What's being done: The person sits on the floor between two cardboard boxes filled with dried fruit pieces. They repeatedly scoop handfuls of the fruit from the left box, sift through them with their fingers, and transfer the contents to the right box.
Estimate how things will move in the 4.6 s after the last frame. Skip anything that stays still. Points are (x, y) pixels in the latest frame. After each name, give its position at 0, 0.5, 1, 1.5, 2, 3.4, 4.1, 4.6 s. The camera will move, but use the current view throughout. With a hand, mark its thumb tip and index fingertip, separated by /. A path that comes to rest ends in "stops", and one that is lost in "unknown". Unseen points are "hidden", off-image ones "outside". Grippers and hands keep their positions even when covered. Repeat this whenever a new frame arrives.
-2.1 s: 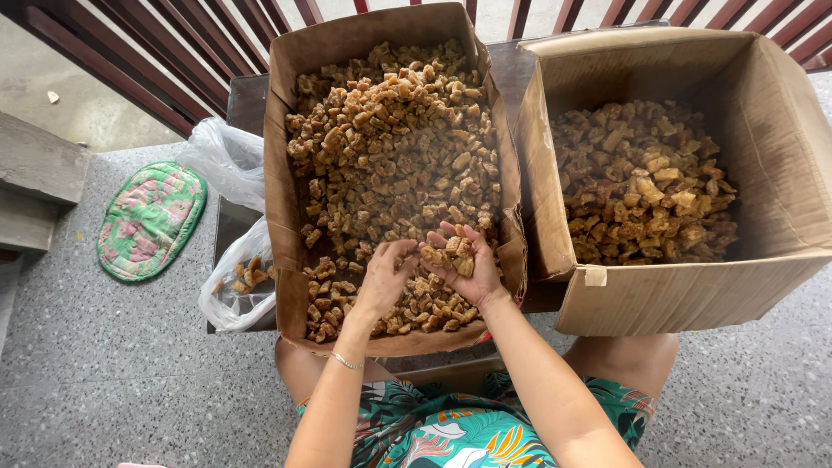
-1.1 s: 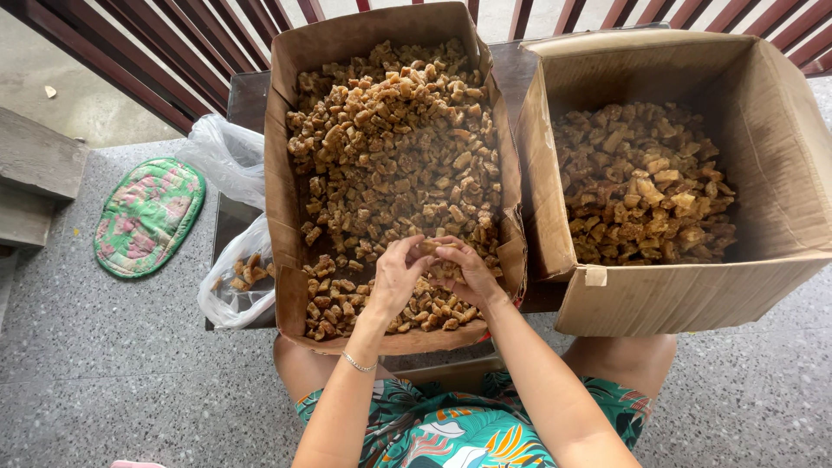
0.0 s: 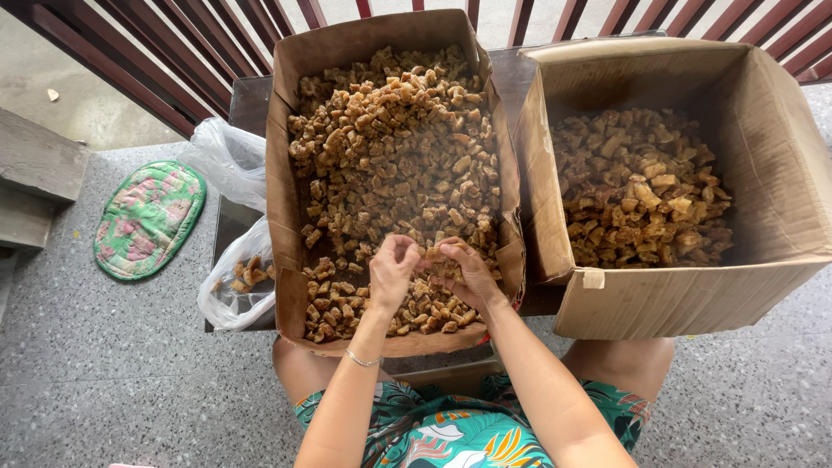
handful of dried fruit pieces: (443, 265) (454, 258) (526, 215) hidden hidden hidden hidden hidden
handful of dried fruit pieces: hidden hidden hidden hidden (427, 264) (445, 260) (454, 260) (455, 258)
left hand: (414, 245)/(416, 245) (435, 242)/(439, 230) (388, 270)/(388, 252) (396, 285)/(397, 257) (412, 268)/(426, 241) (393, 252)/(385, 222) (349, 253)/(349, 234) (356, 278)/(345, 253)
right hand: (445, 246)/(442, 246) (464, 234)/(450, 236) (534, 191)/(528, 177) (572, 145)/(587, 129) (444, 230)/(415, 235) (458, 232)/(437, 236) (464, 233)/(449, 235) (465, 233)/(452, 235)

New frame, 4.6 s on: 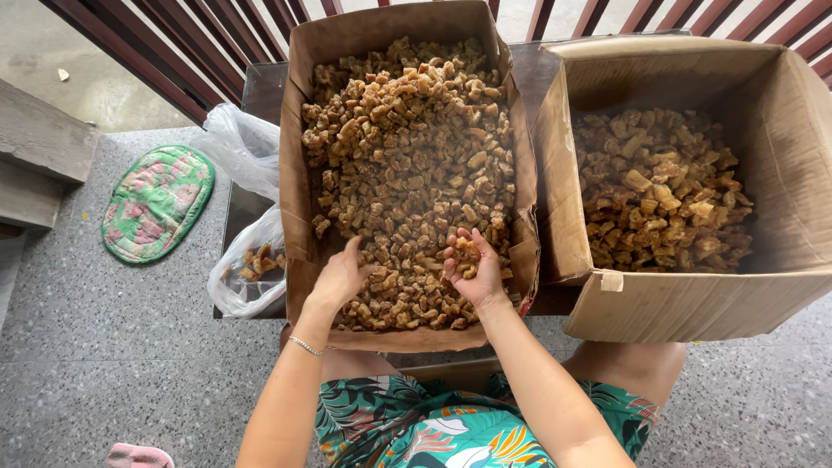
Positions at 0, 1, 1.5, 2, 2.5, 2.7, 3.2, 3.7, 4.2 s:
left hand: (364, 271)/(354, 246) (436, 284)/(410, 255) (440, 230)/(442, 229) (445, 245)/(449, 220) (440, 245)/(436, 226) (440, 257)/(447, 225) (439, 258)/(433, 217) (422, 302)/(416, 279) (425, 249)/(422, 244)
right hand: (477, 231)/(464, 232) (499, 234)/(481, 226) (482, 230)/(456, 224) (485, 225)/(456, 216) (488, 229)/(460, 219) (485, 229)/(457, 217) (484, 230)/(457, 219) (493, 228)/(472, 225) (487, 232)/(462, 219)

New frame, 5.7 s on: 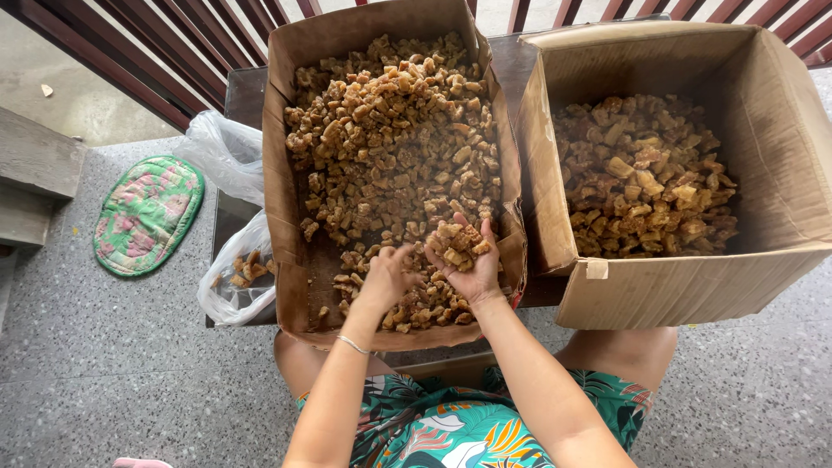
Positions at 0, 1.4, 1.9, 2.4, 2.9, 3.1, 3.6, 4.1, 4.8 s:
handful of dried fruit pieces: (459, 243) (455, 250) (506, 194) hidden hidden hidden hidden hidden hidden
left hand: (419, 280)/(410, 245) (445, 240)/(457, 218) (388, 251)/(390, 240) (387, 255)/(389, 244) (452, 218)/(445, 179) (476, 194)/(466, 148) (432, 262)/(427, 232) (354, 141)/(325, 121) (398, 243)/(394, 216)
right hand: (488, 221)/(458, 214) (473, 223)/(440, 225) (524, 166)/(510, 167) (653, 54)/(648, 50) (466, 254)/(463, 237) (463, 283)/(468, 255) (464, 252)/(486, 225) (470, 157)/(495, 123) (428, 255)/(428, 224)

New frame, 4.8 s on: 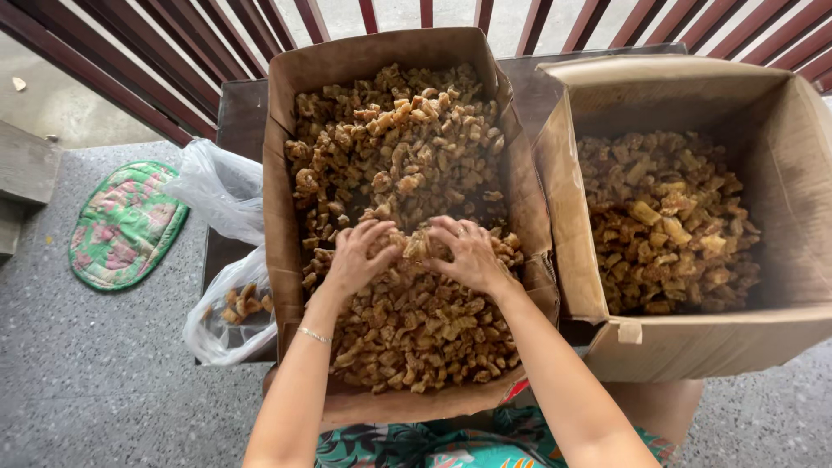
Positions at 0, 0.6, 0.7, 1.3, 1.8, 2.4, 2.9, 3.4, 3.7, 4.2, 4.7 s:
reddish-brown dried fruit piece: hidden hidden hidden (463, 245) (454, 250) (452, 252) (452, 256) (445, 254) (444, 254) (442, 261) (452, 266)
left hand: (398, 253)/(393, 226) (406, 284)/(404, 259) (415, 264)/(410, 243) (405, 260)/(410, 241) (411, 263)/(413, 249) (389, 259)/(405, 271) (386, 264)/(400, 273) (222, 299)/(207, 293) (263, 256)/(257, 245) (429, 266)/(432, 257) (368, 266)/(362, 257)
right hand: (428, 265)/(427, 234) (463, 256)/(463, 247) (465, 251)/(461, 244) (482, 239)/(465, 242) (470, 247)/(454, 241) (472, 245)/(450, 239) (467, 250)/(454, 247) (461, 253)/(449, 249) (449, 267)/(454, 256) (446, 270)/(452, 249) (447, 268)/(447, 253)

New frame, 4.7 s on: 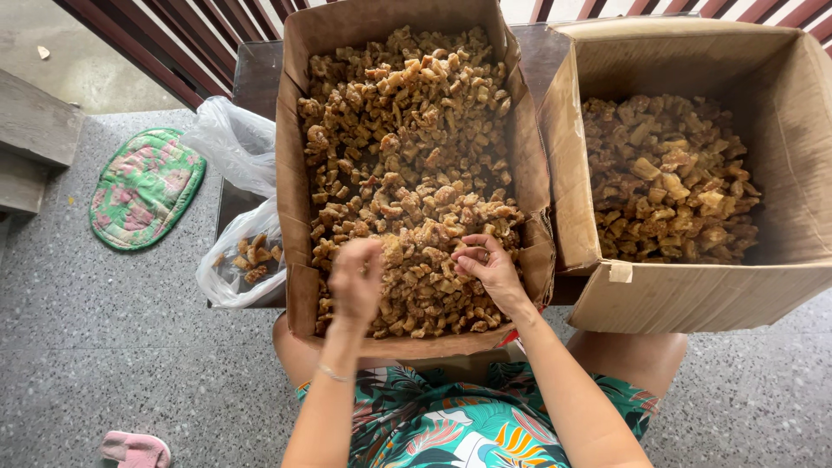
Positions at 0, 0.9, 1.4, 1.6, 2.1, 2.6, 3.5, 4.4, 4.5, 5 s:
handful of dried fruit pieces: hidden hidden (446, 249) (450, 254) (452, 246) (453, 247) (459, 252) (474, 249) (475, 248) (486, 250)
left hand: (383, 249)/(377, 240) (403, 240)/(400, 229) (430, 238)/(442, 236) (440, 244)/(445, 239) (456, 247)/(441, 237) (446, 246)/(441, 238) (451, 242)/(451, 245) (466, 261)/(464, 232) (466, 258)/(465, 233) (471, 256)/(481, 230)
right hand: (463, 256)/(463, 240) (472, 240)/(467, 232) (461, 245)/(449, 229) (464, 245)/(451, 233) (460, 252)/(454, 230) (460, 253)/(456, 231) (460, 251)/(456, 243) (481, 244)/(476, 231) (482, 241)/(476, 227) (493, 237)/(478, 233)

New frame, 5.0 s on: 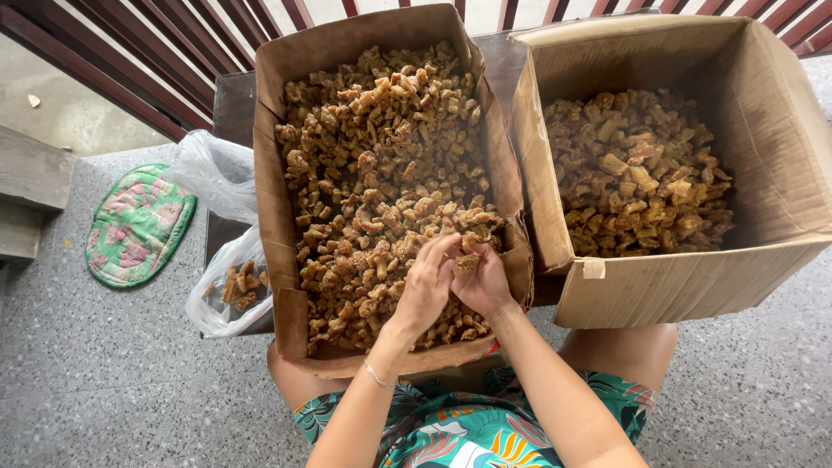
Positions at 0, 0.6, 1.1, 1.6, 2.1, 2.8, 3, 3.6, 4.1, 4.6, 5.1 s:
handful of dried fruit pieces: (468, 255) (443, 263) (457, 258) (481, 257) (457, 257) (478, 255) (480, 258) (462, 263) (471, 256) (475, 254) (464, 255)
left hand: (451, 262)/(458, 237) (424, 262)/(433, 254) (440, 271)/(437, 245) (438, 241)/(438, 219) (433, 231)/(445, 248) (408, 248)/(407, 224) (403, 252)/(407, 228) (446, 256)/(445, 244) (433, 256)/(443, 233) (406, 263)/(412, 245) (424, 251)/(431, 216)
right hand: (473, 242)/(458, 239) (452, 256)/(438, 241) (471, 240)/(460, 242) (503, 227)/(479, 225) (463, 241)/(448, 229) (490, 228)/(474, 228) (489, 228)/(474, 233) (459, 244)/(450, 240) (489, 228)/(467, 228) (496, 229)/(477, 224) (486, 227)/(459, 225)

